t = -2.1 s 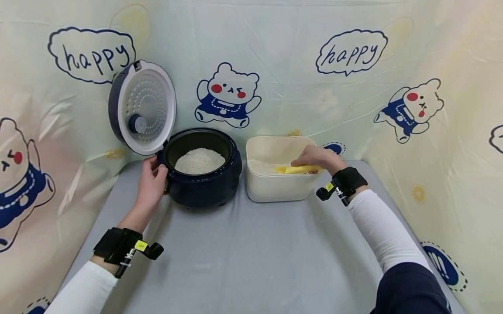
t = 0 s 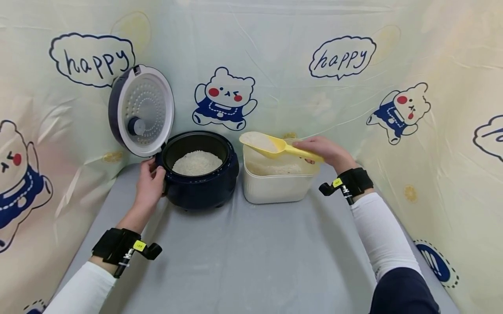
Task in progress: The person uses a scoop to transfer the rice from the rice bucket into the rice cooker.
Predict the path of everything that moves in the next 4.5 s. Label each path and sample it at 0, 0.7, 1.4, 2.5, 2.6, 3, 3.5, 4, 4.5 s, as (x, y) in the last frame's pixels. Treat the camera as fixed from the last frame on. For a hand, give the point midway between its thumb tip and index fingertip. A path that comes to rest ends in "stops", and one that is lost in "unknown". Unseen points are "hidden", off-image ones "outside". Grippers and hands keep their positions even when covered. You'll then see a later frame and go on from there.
yellow plastic scoop: (279, 147) (244, 138) (235, 140) (227, 134) (227, 134) (228, 136) (243, 137) (279, 146) (300, 155)
right hand: (290, 151) (250, 138) (237, 139) (232, 135) (232, 135) (236, 139) (249, 141) (284, 149) (303, 155)

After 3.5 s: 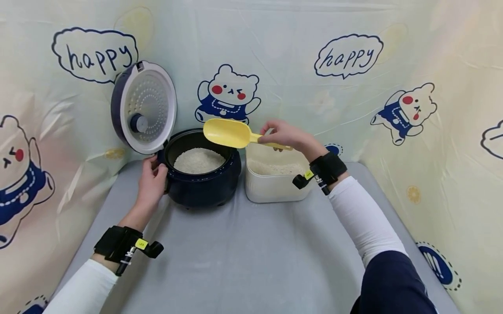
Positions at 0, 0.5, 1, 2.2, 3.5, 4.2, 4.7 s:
yellow plastic scoop: (247, 136) (282, 146) (304, 154) (296, 167) (280, 168) (283, 164) (287, 161)
right hand: (253, 140) (287, 149) (307, 154) (295, 164) (282, 166) (289, 163) (293, 160)

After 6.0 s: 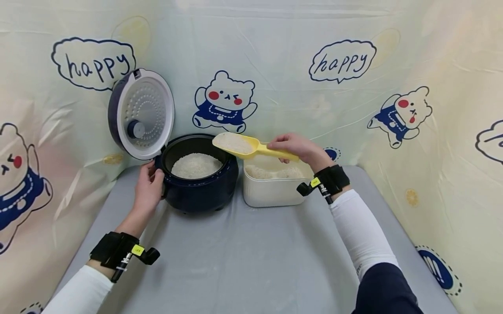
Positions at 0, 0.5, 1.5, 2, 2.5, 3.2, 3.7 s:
yellow plastic scoop: (255, 147) (238, 143) (227, 141) (228, 141) (235, 145) (281, 184) (289, 224)
right hand: (261, 149) (243, 143) (228, 142) (231, 147) (238, 152) (286, 192) (295, 234)

